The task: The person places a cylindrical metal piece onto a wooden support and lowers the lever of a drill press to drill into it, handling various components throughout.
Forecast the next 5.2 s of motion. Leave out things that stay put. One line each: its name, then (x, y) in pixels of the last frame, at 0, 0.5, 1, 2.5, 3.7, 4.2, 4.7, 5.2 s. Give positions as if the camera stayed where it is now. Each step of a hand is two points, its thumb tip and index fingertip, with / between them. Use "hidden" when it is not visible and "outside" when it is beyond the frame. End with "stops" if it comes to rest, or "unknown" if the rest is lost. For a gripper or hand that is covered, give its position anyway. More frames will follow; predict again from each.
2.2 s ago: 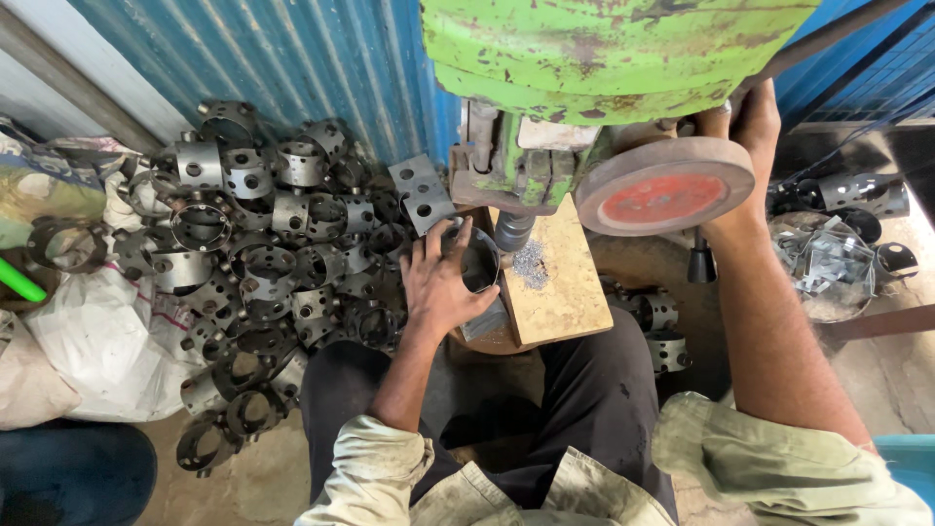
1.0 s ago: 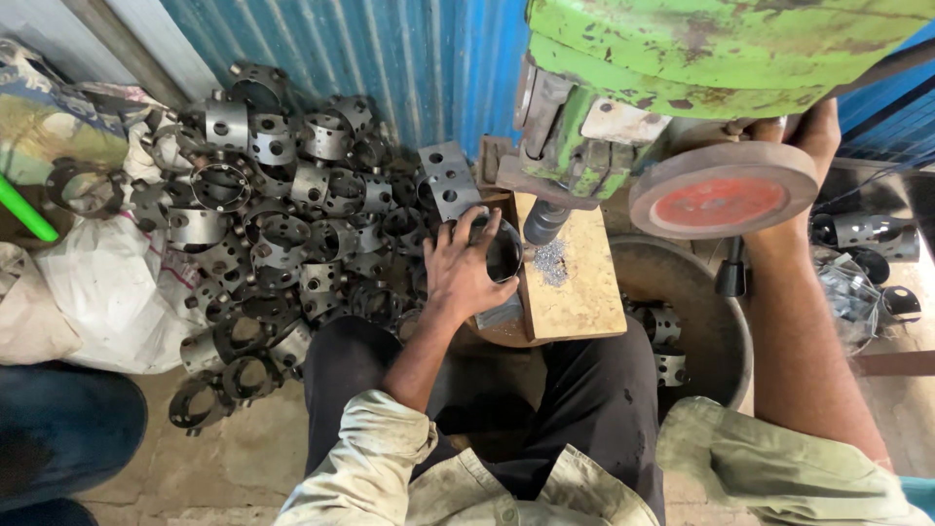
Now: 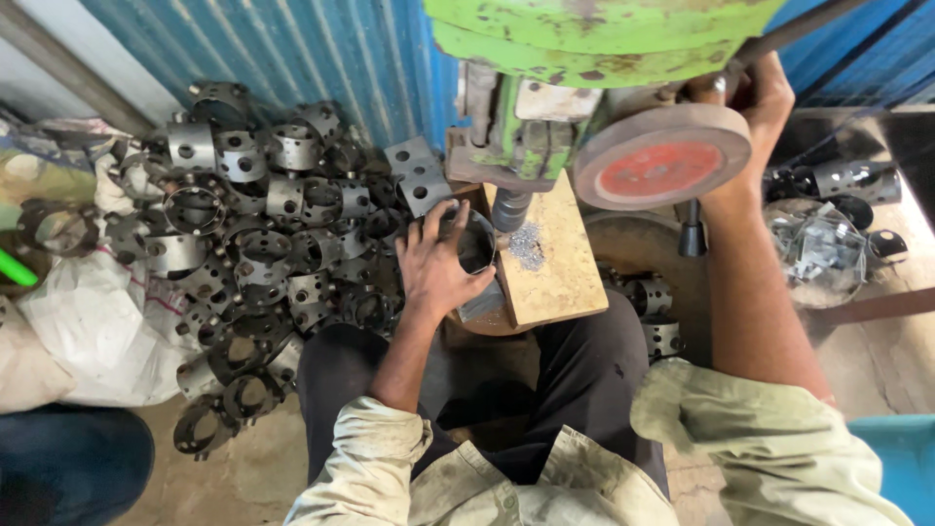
drill press feed lever with black knobs: (723, 76) (722, 67) (722, 49) (728, 62) (695, 65) (704, 73) stops
right hand: (702, 68)/(710, 66) (694, 65)/(705, 37) (696, 52)/(709, 27) (701, 55)/(711, 36) (687, 77)/(683, 55) (692, 31)/(682, 50) (701, 33)/(694, 45) (707, 42)/(699, 47)

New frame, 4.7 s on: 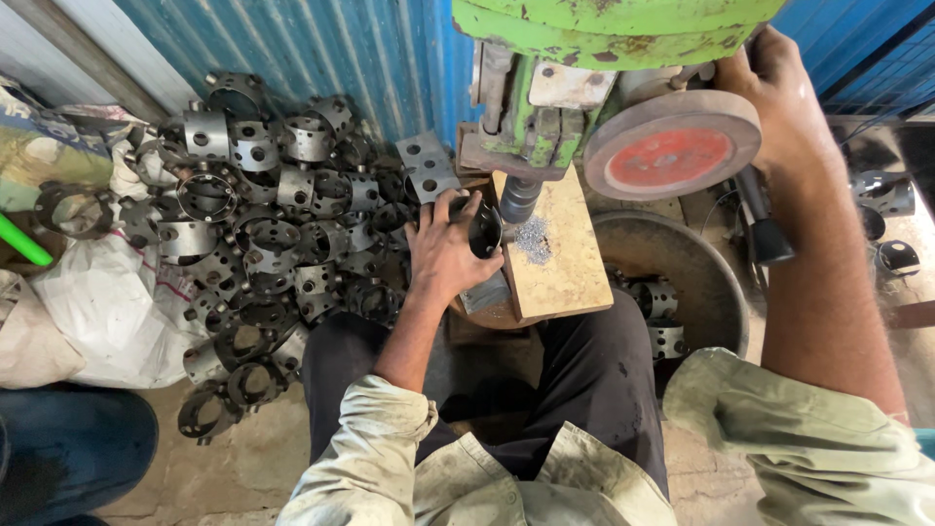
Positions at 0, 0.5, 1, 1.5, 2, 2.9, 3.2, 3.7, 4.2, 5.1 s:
drill press feed lever with black knobs: (723, 70) (725, 73) (743, 68) (737, 67) (738, 64) (740, 63) (743, 61) (740, 62) (738, 62) (723, 61)
right hand: (720, 30)/(712, 43) (726, 40)/(717, 45) (731, 62)/(728, 40) (717, 62)/(720, 46) (714, 62)/(719, 40) (716, 63)/(722, 44) (715, 63)/(721, 33) (714, 62)/(721, 38) (713, 63)/(719, 41) (702, 96)/(708, 62)

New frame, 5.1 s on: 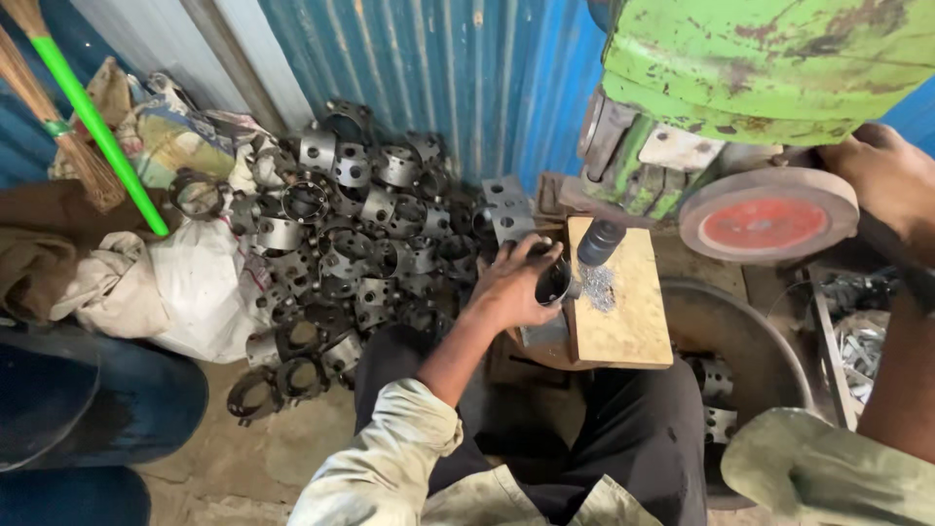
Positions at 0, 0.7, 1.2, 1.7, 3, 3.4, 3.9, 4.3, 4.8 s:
perforated cylindrical metal ring: (545, 275) (339, 231) hidden hidden hidden hidden hidden (311, 376) (311, 376)
perforated cylindrical metal ring: hidden hidden hidden hidden (633, 403) (575, 417) (529, 363) (534, 283) (551, 277)
drill press feed lever with black knobs: (825, 152) (832, 167) (816, 153) (864, 168) (812, 159) (837, 172) (826, 170) (825, 183) (829, 185)
left hand: (555, 312)/(559, 246) (376, 221)/(351, 205) (671, 489)/(694, 483) (648, 437)/(680, 430) (619, 406)/(622, 395) (575, 430)/(574, 422) (541, 352)/(538, 340) (563, 314)/(559, 304) (567, 311)/(569, 252)
right hand: (799, 180)/(810, 150) (841, 132)/(844, 144) (847, 137)/(811, 151) (886, 118)/(834, 142) (828, 125)/(797, 142) (849, 154)/(822, 134) (836, 143)/(820, 156) (830, 148)/(809, 158) (812, 158)/(791, 152)

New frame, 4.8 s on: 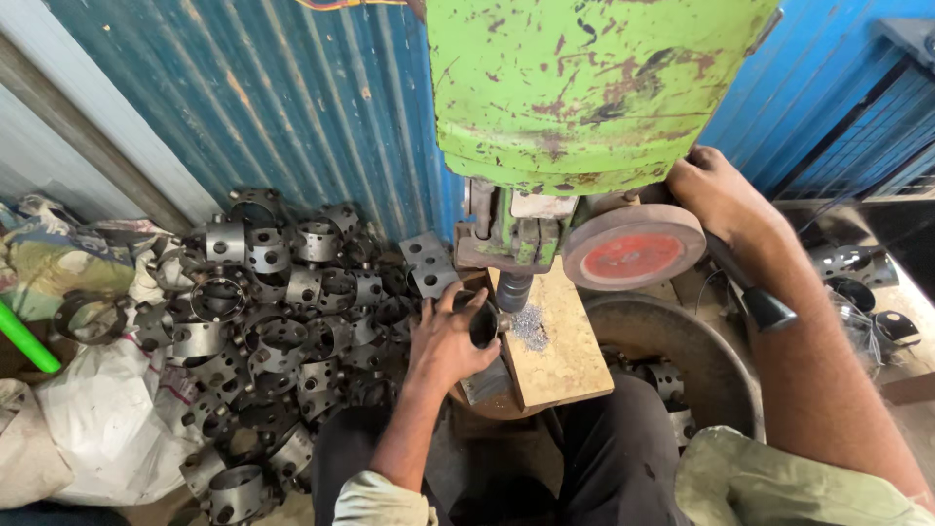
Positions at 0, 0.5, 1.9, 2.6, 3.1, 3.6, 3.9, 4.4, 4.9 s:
right hand: (658, 168)/(644, 164) (653, 174)/(636, 169) (670, 172)/(672, 164) (667, 167)/(662, 153) stops

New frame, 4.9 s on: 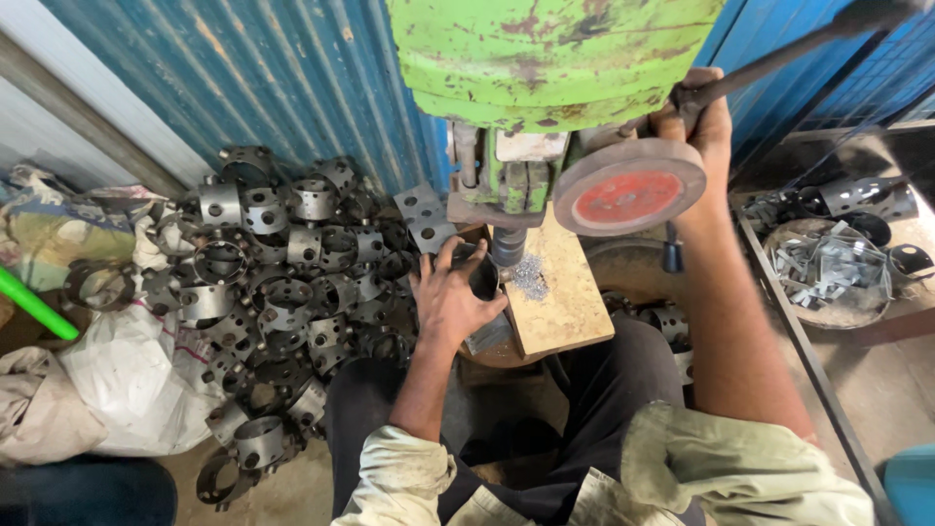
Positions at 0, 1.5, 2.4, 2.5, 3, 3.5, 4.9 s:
drill press feed lever with black knobs: (687, 101) (664, 113) (678, 96) (681, 96) (680, 97) (675, 100) (681, 107)
left hand: (502, 299)/(482, 244) (489, 295)/(458, 241) (490, 293)/(457, 239) (490, 293)/(457, 240) (491, 293)/(458, 238) (485, 297)/(465, 237) (486, 297)/(471, 240)
right hand: (666, 99)/(665, 85) (648, 74)/(640, 80) (654, 95)/(665, 66) (657, 96)/(666, 74) (653, 96)/(661, 88) (651, 98)/(662, 90) (656, 110)/(664, 94)

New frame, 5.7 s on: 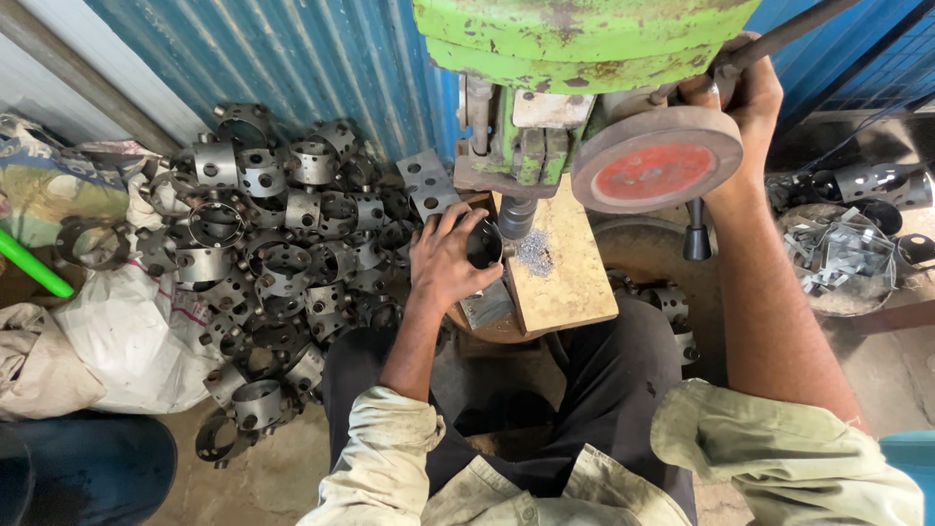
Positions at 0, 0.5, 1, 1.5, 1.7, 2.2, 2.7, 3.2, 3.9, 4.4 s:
drill press feed lever with black knobs: (723, 69) (720, 66) (721, 61) (700, 70) (693, 81) (703, 77) (703, 76) (701, 77) (717, 78) (725, 66)
left hand: (494, 272)/(481, 212) (493, 269)/(480, 211) (495, 267)/(481, 208) (500, 254)/(450, 212) (496, 290)/(475, 214) (494, 276)/(478, 208) stops
right hand: (693, 74)/(703, 57) (689, 68)/(700, 59) (689, 58)/(693, 42) (695, 45)/(697, 44) (694, 50)/(699, 45) (693, 42)/(686, 46) (696, 41)/(697, 41) (705, 50)/(708, 38) (688, 70)/(698, 55) (694, 67)/(703, 45)

